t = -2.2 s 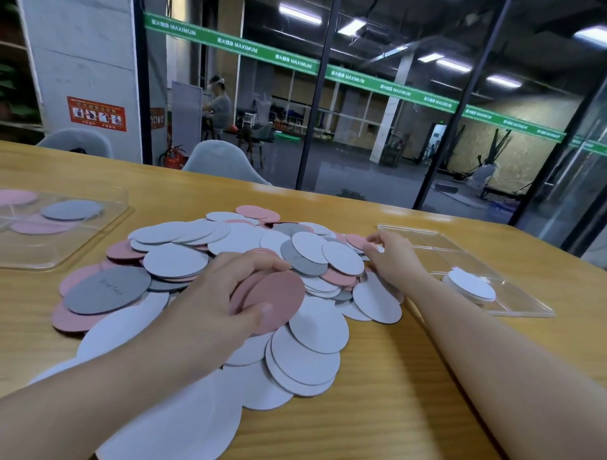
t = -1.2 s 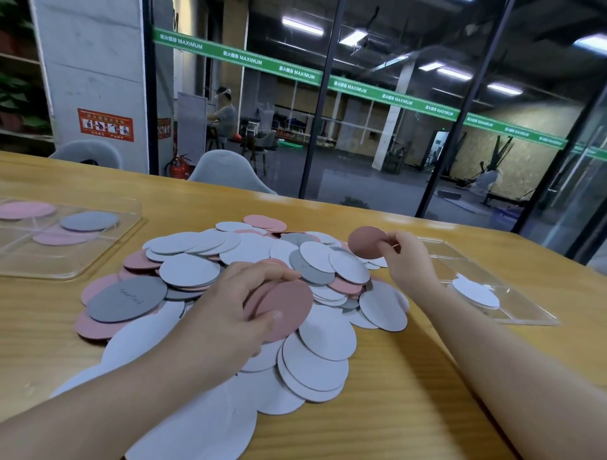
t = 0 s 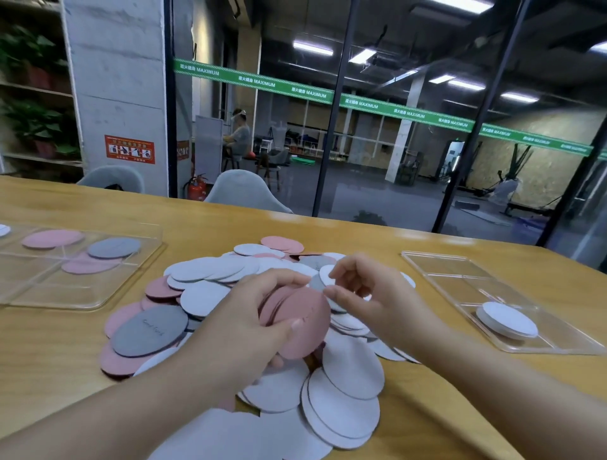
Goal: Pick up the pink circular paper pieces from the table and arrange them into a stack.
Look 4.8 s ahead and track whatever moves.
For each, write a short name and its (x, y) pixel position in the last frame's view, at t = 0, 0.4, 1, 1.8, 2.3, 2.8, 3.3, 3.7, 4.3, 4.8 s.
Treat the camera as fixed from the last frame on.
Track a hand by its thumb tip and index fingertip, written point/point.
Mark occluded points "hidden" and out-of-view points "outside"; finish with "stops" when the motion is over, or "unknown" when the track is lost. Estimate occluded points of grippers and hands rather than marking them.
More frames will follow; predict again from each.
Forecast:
stack of pink paper discs: (296, 321) (231, 283) (230, 285) (228, 290) (234, 291) (230, 285) (232, 288) (233, 290) (232, 290) (240, 290)
pink paper disc: hidden hidden (292, 253) (266, 261) hidden hidden hidden hidden hidden hidden
pair of pink paper discs: (283, 245) (283, 245) (283, 245) (283, 245) (283, 245) (274, 242) (280, 232) (293, 216) (294, 241) (261, 282)
left hand: (298, 313)/(311, 275) (235, 289)/(246, 252) (236, 285)/(241, 245) (239, 273)/(240, 246) (244, 286)/(241, 246) (242, 289)/(239, 245) (246, 283)/(239, 247) (244, 286)/(242, 251) (241, 287)/(242, 248) (247, 300)/(252, 254)
right hand: (322, 288)/(331, 282) (301, 243)/(302, 237) (293, 252)/(302, 261) (287, 248)/(283, 249) (278, 232)/(278, 231) (268, 242)/(274, 228) (282, 236)/(278, 208) (305, 204)/(292, 199) (304, 235)/(300, 227) (272, 276)/(269, 261)

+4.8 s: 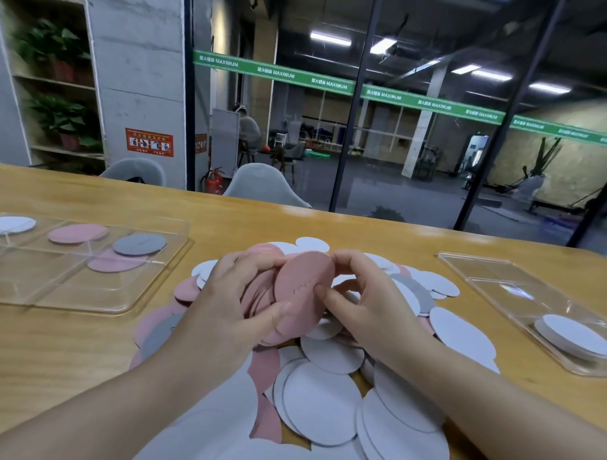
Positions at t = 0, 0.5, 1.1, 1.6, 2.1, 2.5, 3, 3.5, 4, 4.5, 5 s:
stack of pink paper discs: (283, 299) (283, 308) (288, 308) (289, 306) (289, 306) (285, 304) (292, 310) (291, 310) (289, 311) (283, 310) (291, 313)
pink paper disc: hidden hidden hidden (350, 259) (360, 247) (340, 279) (300, 317) hidden hidden hidden hidden
pink paper disc: hidden hidden hidden hidden hidden hidden (357, 257) (350, 261) (357, 260) (324, 293) (305, 319)
left hand: (292, 310)/(298, 259) (280, 320)/(309, 262) (283, 320)/(308, 265) (283, 320)/(309, 264) (281, 319)/(307, 264) (284, 312)/(304, 255) (302, 321)/(308, 261) (298, 324)/(309, 263) (300, 320)/(308, 274) (301, 307)/(304, 255) (305, 311)/(300, 259)
right hand: (315, 282)/(315, 266) (309, 303)/(291, 277) (358, 247)/(347, 242) (353, 264)/(346, 250) (365, 236)/(360, 228) (347, 264)/(348, 265) (322, 291)/(321, 295) (336, 250)/(359, 237) (344, 241)/(361, 224) (320, 326)/(314, 246) (318, 283)/(317, 236)

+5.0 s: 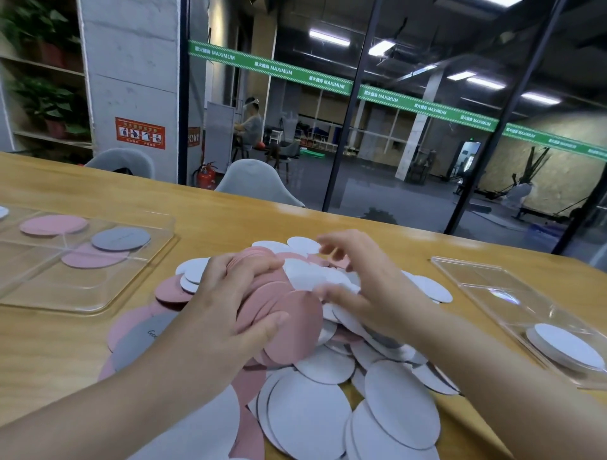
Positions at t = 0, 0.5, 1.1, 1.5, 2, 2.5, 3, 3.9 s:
pink paper disc: (327, 261) (321, 260) (340, 274) (304, 320) hidden hidden hidden hidden
pink paper disc: hidden (291, 256) (291, 256) (291, 256) (291, 256) (294, 258) (308, 220) (327, 304)
left hand: (295, 317)/(291, 261) (289, 323)/(290, 262) (292, 315)/(290, 261) (292, 325)/(295, 259) (291, 316)/(291, 272) (293, 324)/(290, 260) (290, 330)/(293, 261) (279, 315)/(291, 270)
right hand: (309, 286)/(310, 237) (324, 257)/(347, 246) (328, 300)/(335, 231) (289, 352)/(285, 276) (310, 242)/(302, 253) (288, 255)/(288, 263) (325, 215)/(327, 218) (345, 289)/(346, 291)

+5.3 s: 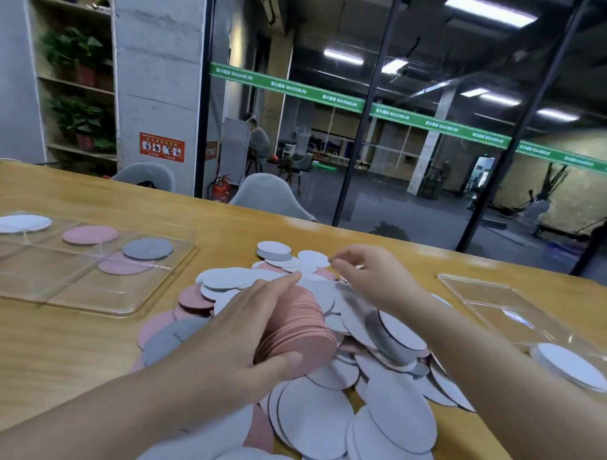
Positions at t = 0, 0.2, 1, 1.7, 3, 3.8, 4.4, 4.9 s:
stack of pink paper discs: (297, 332) (300, 333) (298, 334) (298, 323) (302, 332) (304, 333) (294, 335) (306, 344)
pink paper disc: (325, 274) (327, 273) (343, 244) (360, 308) hidden hidden hidden hidden
pink paper disc: hidden hidden (328, 275) (328, 275) (325, 274) (351, 258) (334, 341) hidden
left hand: (301, 369)/(309, 274) (309, 363)/(329, 288) (306, 365)/(328, 296) (300, 331)/(310, 273) (302, 351)/(315, 280) (304, 350)/(316, 280) (305, 352)/(316, 287) (307, 362)/(319, 293)
right hand: (334, 260)/(324, 264) (324, 263)/(330, 260) (359, 237)/(360, 245) (367, 305)/(368, 307) (311, 273)/(332, 281) (365, 264)/(361, 262) (353, 344)/(359, 332) (343, 360)/(348, 348)

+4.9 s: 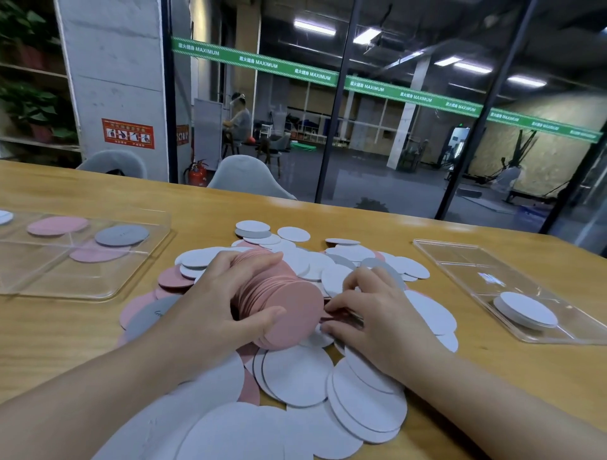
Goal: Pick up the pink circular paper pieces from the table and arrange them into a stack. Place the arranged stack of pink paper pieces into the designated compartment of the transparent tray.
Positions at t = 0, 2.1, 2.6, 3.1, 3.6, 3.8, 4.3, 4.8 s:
stack of pink paper discs: (283, 305) (321, 332) (338, 334) (323, 343) (312, 368) (306, 369) (214, 310) outside
left hand: (284, 321)/(293, 259) (307, 296)/(310, 277) unknown
right hand: (322, 320)/(327, 311) (318, 301)/(300, 263) (312, 314)/(301, 260) (304, 314)/(297, 265) (303, 343)/(301, 277) (298, 345)/(305, 275) (264, 279)/(258, 223) (102, 146)/(106, 105)

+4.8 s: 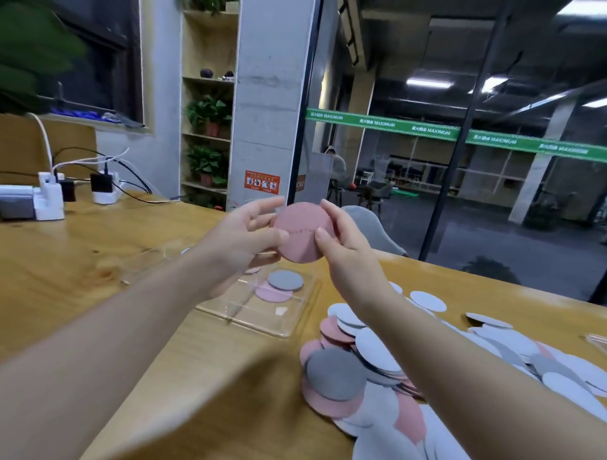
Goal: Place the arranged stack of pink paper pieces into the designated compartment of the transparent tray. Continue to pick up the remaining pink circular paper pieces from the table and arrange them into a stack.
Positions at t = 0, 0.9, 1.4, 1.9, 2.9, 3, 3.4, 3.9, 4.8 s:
stack of pink paper discs: (303, 232) (241, 242) (237, 247) (242, 245) stops
pink paper disc: (273, 292) (273, 292) (273, 292) (273, 292) (273, 292) (273, 292) (271, 290) (279, 294) (319, 281)
transparent compartment tray: (228, 286) (228, 286) (228, 286) (228, 286) (216, 277) (215, 274) (209, 267) (206, 267) (208, 274)
left hand: (288, 237)/(290, 201) (239, 237)/(247, 237) (235, 241)/(244, 242) (266, 236)/(256, 214) (258, 315)/(264, 312) (254, 310)/(259, 308) (244, 301)/(248, 299) (242, 301)/(245, 300) (247, 312)/(250, 310)
right hand: (317, 225)/(319, 195) (271, 237)/(261, 242) (263, 239)/(257, 243) (292, 229)/(288, 242) (312, 313)/(305, 307) (306, 316)/(297, 300) (283, 313)/(279, 290) (280, 312)/(281, 297) (324, 284)/(328, 282)

